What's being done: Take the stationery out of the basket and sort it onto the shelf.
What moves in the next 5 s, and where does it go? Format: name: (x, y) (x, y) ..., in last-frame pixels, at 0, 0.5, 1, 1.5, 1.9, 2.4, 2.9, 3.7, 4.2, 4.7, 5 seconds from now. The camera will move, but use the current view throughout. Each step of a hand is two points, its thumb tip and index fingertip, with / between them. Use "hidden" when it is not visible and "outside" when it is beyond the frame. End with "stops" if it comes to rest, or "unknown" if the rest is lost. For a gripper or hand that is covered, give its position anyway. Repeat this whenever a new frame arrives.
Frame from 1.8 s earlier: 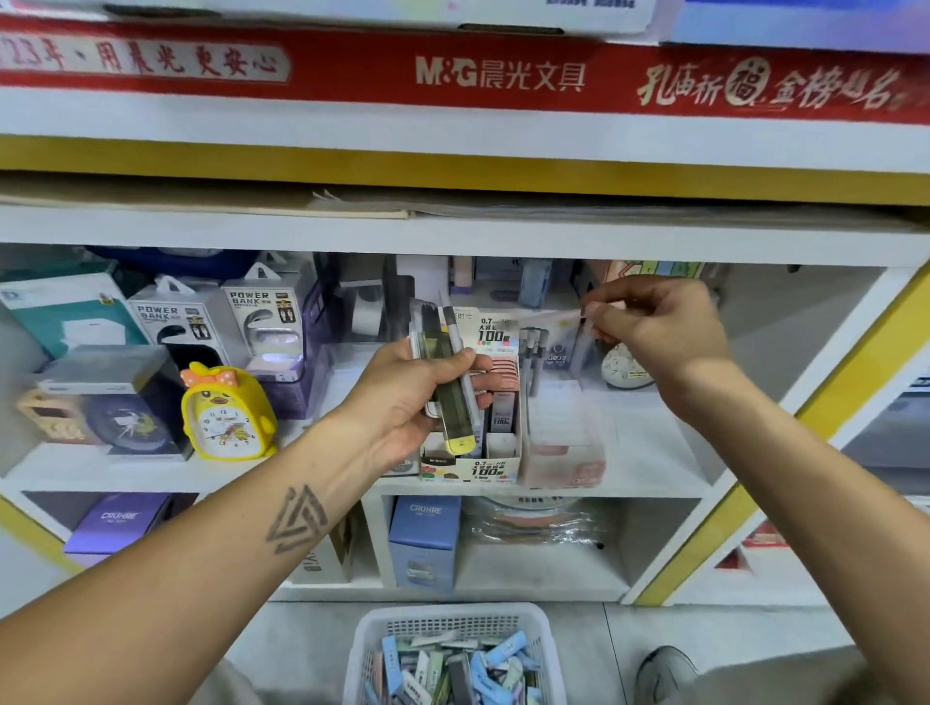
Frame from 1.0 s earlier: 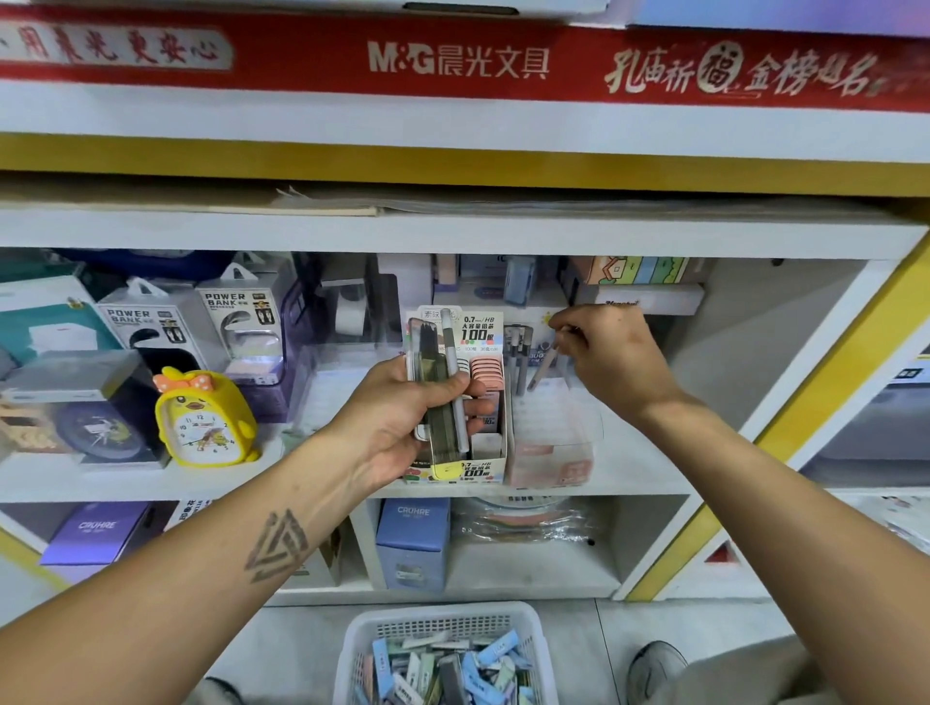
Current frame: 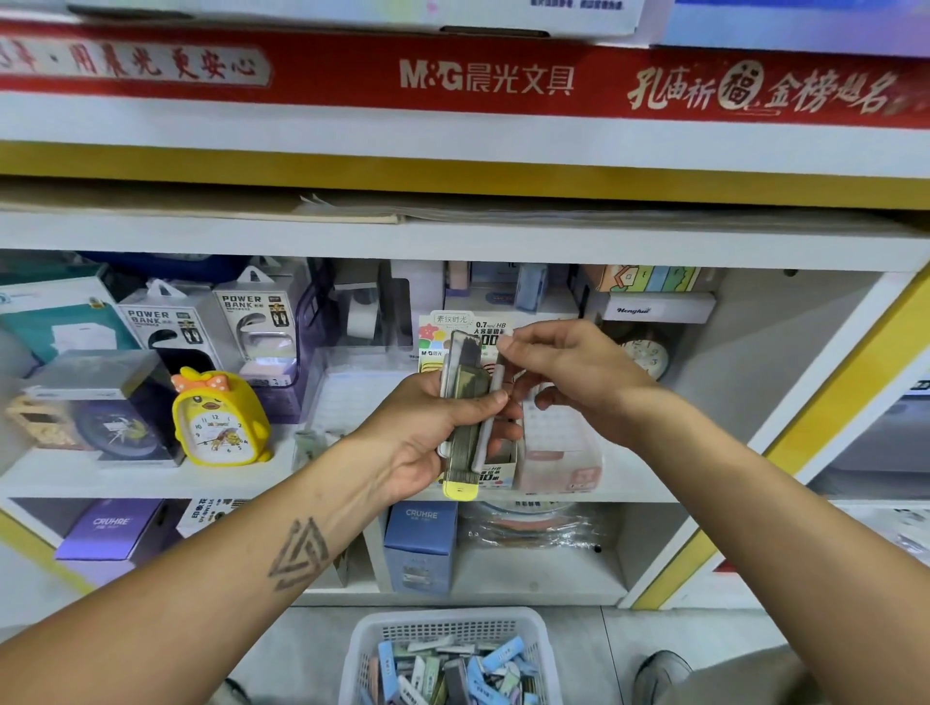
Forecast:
grey mechanical pencil: (490, 404) (561, 365) (543, 371) (540, 377) hidden hidden hidden hidden hidden hidden hidden
yellow-capped lead refill case: (466, 429) (444, 426) (451, 430) (462, 424) (472, 407) (463, 343) (441, 404) (437, 407) stops
white-capped lead refill case: (462, 378) hidden hidden hidden (447, 372) (381, 359) (383, 358) (396, 358) (462, 379) (512, 353) (478, 415)
small white lead box: hidden hidden hidden hidden hidden hidden hidden (370, 341) (425, 364) stops
left hand: (505, 404)/(510, 397) (483, 388)/(486, 399) (463, 395)/(480, 396) (473, 398)/(491, 400) (473, 375)/(487, 374) (395, 346)/(408, 355) (380, 347)/(395, 356) (391, 358)/(401, 355) (456, 375)/(464, 374) (446, 341)/(457, 365) (429, 347)/(436, 356)
right hand: (501, 348)/(502, 364) (585, 303)/(586, 305) (558, 336)/(557, 335) (561, 342)/(559, 348) (493, 368)/(488, 338) (479, 342)/(468, 349) (443, 383)/(429, 372) (451, 384)/(435, 381) (443, 386)/(449, 330) (515, 331)/(516, 318) (481, 396)/(484, 377)

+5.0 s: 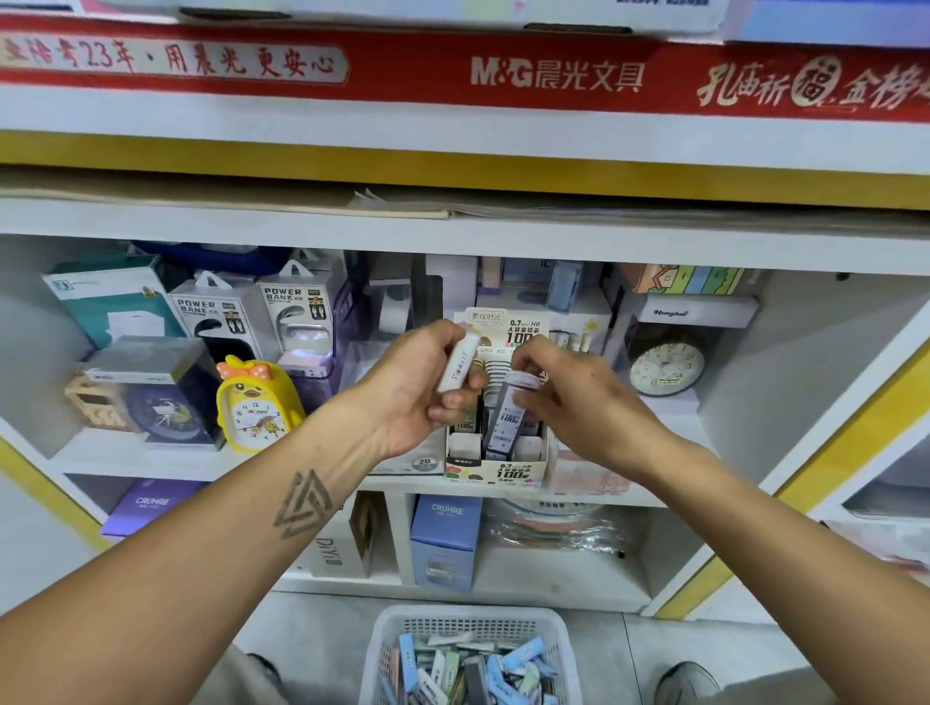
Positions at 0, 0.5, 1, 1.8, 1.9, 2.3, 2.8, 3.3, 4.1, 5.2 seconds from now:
white-capped lead refill case: (510, 413) (498, 430) stops
small white lead box: (458, 363) (495, 367) (519, 372) (376, 431) stops
left hand: (466, 343)/(473, 352) (495, 367)/(505, 353) (494, 371)/(513, 359) (308, 447)/(356, 416) (304, 450)/(354, 421) (302, 452)/(359, 417) (364, 609)/(375, 596) outside (462, 695)/(428, 682) (472, 680)/(466, 677)
right hand: (516, 393)/(520, 374) (546, 360)/(524, 351) (546, 355)/(541, 338) (387, 407)/(378, 396) (383, 410)/(374, 400) (392, 407)/(366, 400) (469, 600)/(452, 607) outside/(505, 696) outside/(486, 694) outside/(451, 687)

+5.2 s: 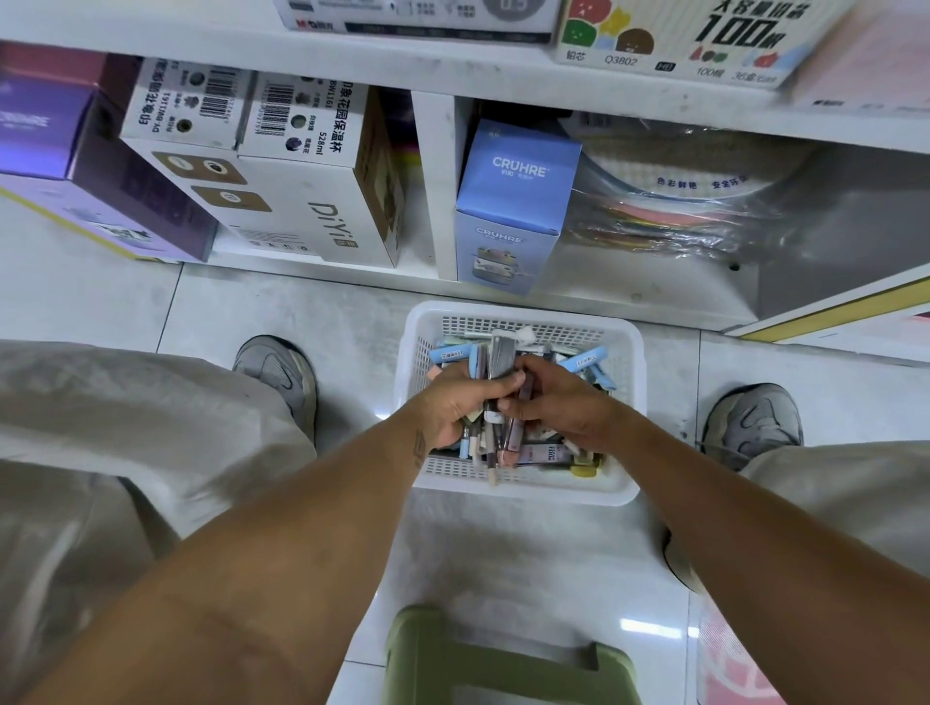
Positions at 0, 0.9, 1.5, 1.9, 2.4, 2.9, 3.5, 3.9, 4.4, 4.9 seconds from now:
bunch of pencils and lead cases: (494, 400) (512, 356) (623, 104) hidden hidden hidden hidden hidden hidden hidden
pink-capped lead refill case: hidden (596, 379) (899, 75) hidden outside hidden hidden hidden hidden hidden
pink-capped lead refill case: (513, 432) (539, 387) (694, 227) hidden outside hidden outside outside outside outside
white-capped lead refill case: hidden (549, 304) outside hidden hidden hidden hidden hidden hidden hidden
left hand: (527, 381)/(518, 377) (551, 347)/(539, 345) (823, 0)/(761, 19) unknown
right hand: (498, 412)/(500, 384) (564, 358)/(579, 334) outside/(908, 6) unknown

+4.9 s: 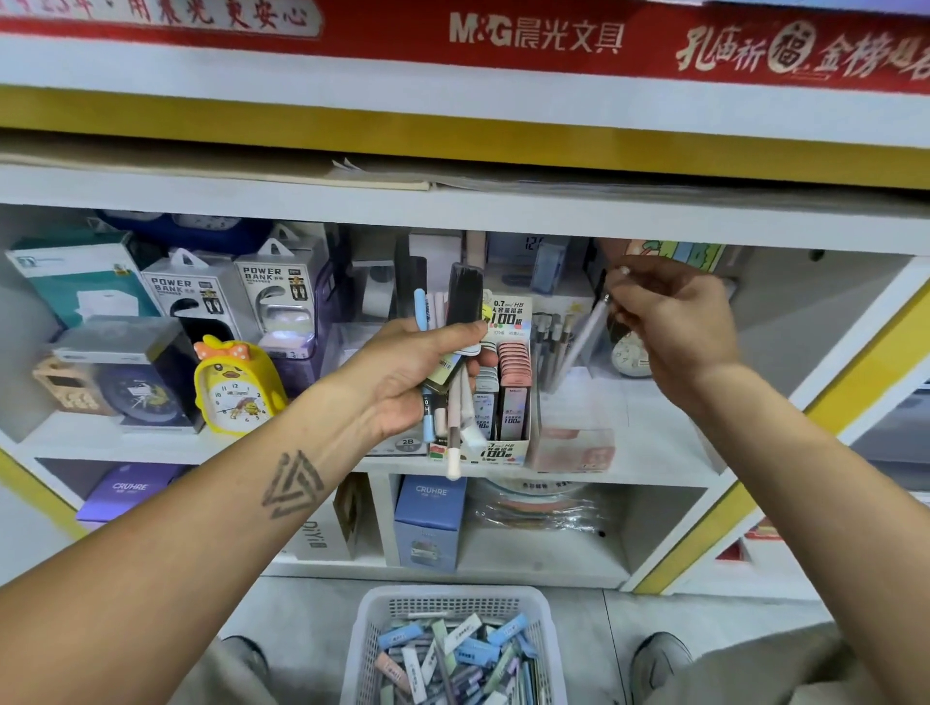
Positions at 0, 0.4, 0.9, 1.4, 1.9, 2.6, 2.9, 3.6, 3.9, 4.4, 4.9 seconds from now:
bunch of pencils and lead cases: (448, 363) (458, 371) (457, 371) (456, 370) (443, 356) (402, 344) (438, 350) (473, 365) (472, 366) (458, 349) (373, 325)
white mechanical pencil: (581, 339) (564, 348) (560, 358) (553, 364) hidden hidden hidden hidden hidden hidden hidden
pale pink mechanical pencil: (455, 422) (469, 426) (467, 425) (467, 424) (473, 397) (452, 360) (540, 314) (573, 352) (572, 357) hidden hidden
small white lead box: hidden hidden hidden hidden hidden hidden hidden (501, 399) (497, 398) (503, 410) (496, 367)
white-capped lead refill case: (464, 302) (471, 309) (468, 310) (467, 309) (437, 296) (380, 291) (426, 291) (476, 310) (474, 310) (451, 290) (365, 273)
left hand: (487, 336)/(488, 339) (497, 339)/(495, 340) (493, 339)/(491, 340) (490, 337)/(489, 338) (469, 311)/(466, 316) (414, 305)/(412, 313) (461, 315)/(458, 320) (503, 339)/(506, 343) (502, 340)/(503, 342) (486, 315)/(483, 318) (406, 287)/(404, 296)
right hand: (610, 288)/(611, 275) (580, 314)/(579, 306) (573, 324)/(571, 324) (590, 341)/(564, 328) (493, 359)/(495, 372) (508, 380)/(498, 374) (591, 286)/(596, 288) (588, 326)/(583, 324) (592, 324)/(588, 317) (528, 354)/(524, 356) (522, 368)/(505, 354)

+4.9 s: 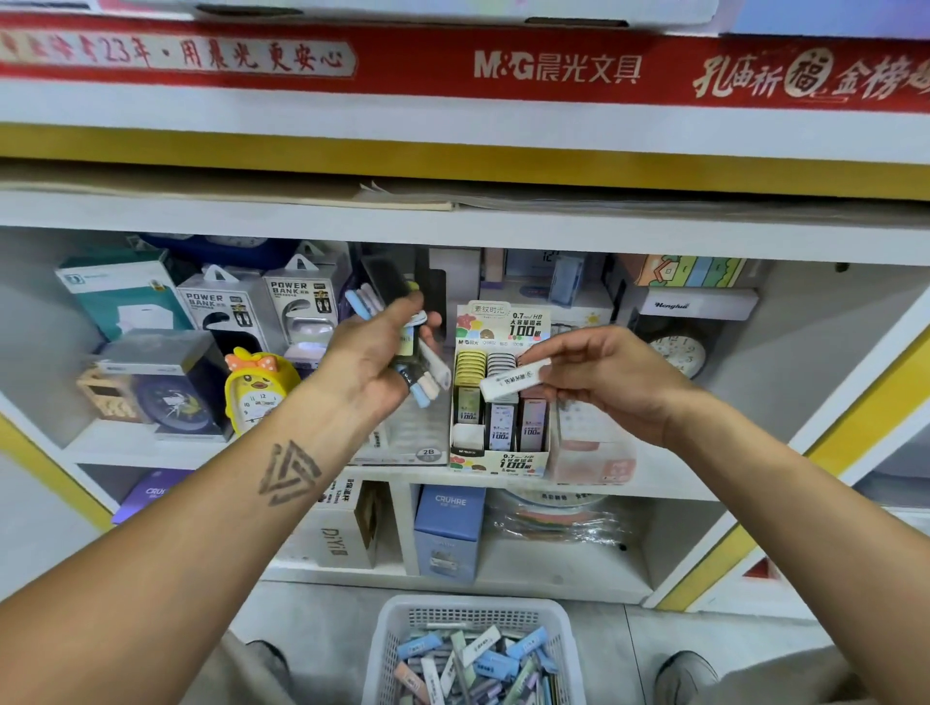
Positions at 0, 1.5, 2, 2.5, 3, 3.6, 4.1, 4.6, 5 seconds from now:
bunch of pencils and lead cases: (395, 337) (297, 384) (299, 386) (308, 389) (387, 376) (420, 370) (420, 383) (430, 407) (391, 383)
small white lead box: (516, 379) (377, 399) (375, 403) (371, 412) stops
white-capped lead refill case: (388, 288) (310, 330) (313, 332) (334, 336) (458, 346) (531, 362) (503, 412) (500, 426) (500, 426)
yellow-capped lead refill case: hidden (305, 387) (307, 389) (317, 395) (409, 361) (438, 356) (441, 368) (462, 378) (478, 383)
left hand: (428, 301)/(425, 310) (332, 360)/(333, 359) (335, 361)/(334, 361) (355, 371)/(354, 371) (440, 366)/(432, 359) (462, 337)/(470, 347) (466, 349)/(472, 360) (475, 338)/(491, 369) (411, 363)/(414, 359)
right hand: (541, 380)/(525, 366) (403, 381)/(389, 373) (394, 384)/(380, 382) (390, 368)/(366, 353) (479, 318)/(474, 303) (512, 383)/(525, 307) (501, 395)/(492, 383) (496, 341)/(493, 336) (488, 348)/(473, 335)

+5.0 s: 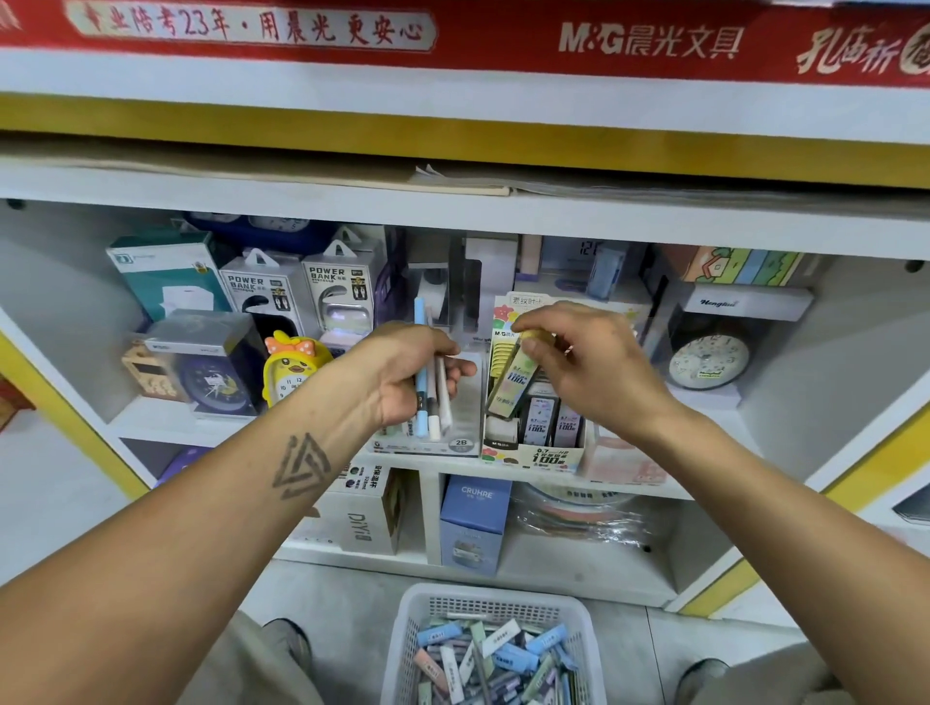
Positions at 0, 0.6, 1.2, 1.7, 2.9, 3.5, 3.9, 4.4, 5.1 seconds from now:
bunch of pencils and lead cases: (429, 372) (424, 369) (425, 359) (357, 356) (355, 374) (436, 349) (503, 377) (558, 380) (541, 371)
yellow-capped lead refill case: (517, 375) (504, 399) (500, 415) stops
small white lead box: hidden (457, 391) (473, 358) (452, 366) (415, 388) hidden hidden hidden hidden
pale pink mechanical pencil: hidden hidden hidden hidden (357, 364) (460, 310) (639, 340) (639, 372) (627, 361)
left hand: (449, 352)/(453, 349) (453, 355)/(458, 349) (452, 337)/(456, 329) (370, 333)/(376, 328) (380, 338)/(395, 340) (458, 311)/(468, 309) (530, 331)/(537, 343) (580, 347)/(591, 344) (556, 341)/(571, 336)
right hand: (530, 341)/(515, 327) (501, 368)/(501, 359) (488, 373)/(492, 360) (473, 350)/(464, 336) (437, 381)/(420, 383) (509, 345)/(509, 334) (689, 295)/(699, 277) (658, 345)/(656, 338) (641, 342)/(629, 337)

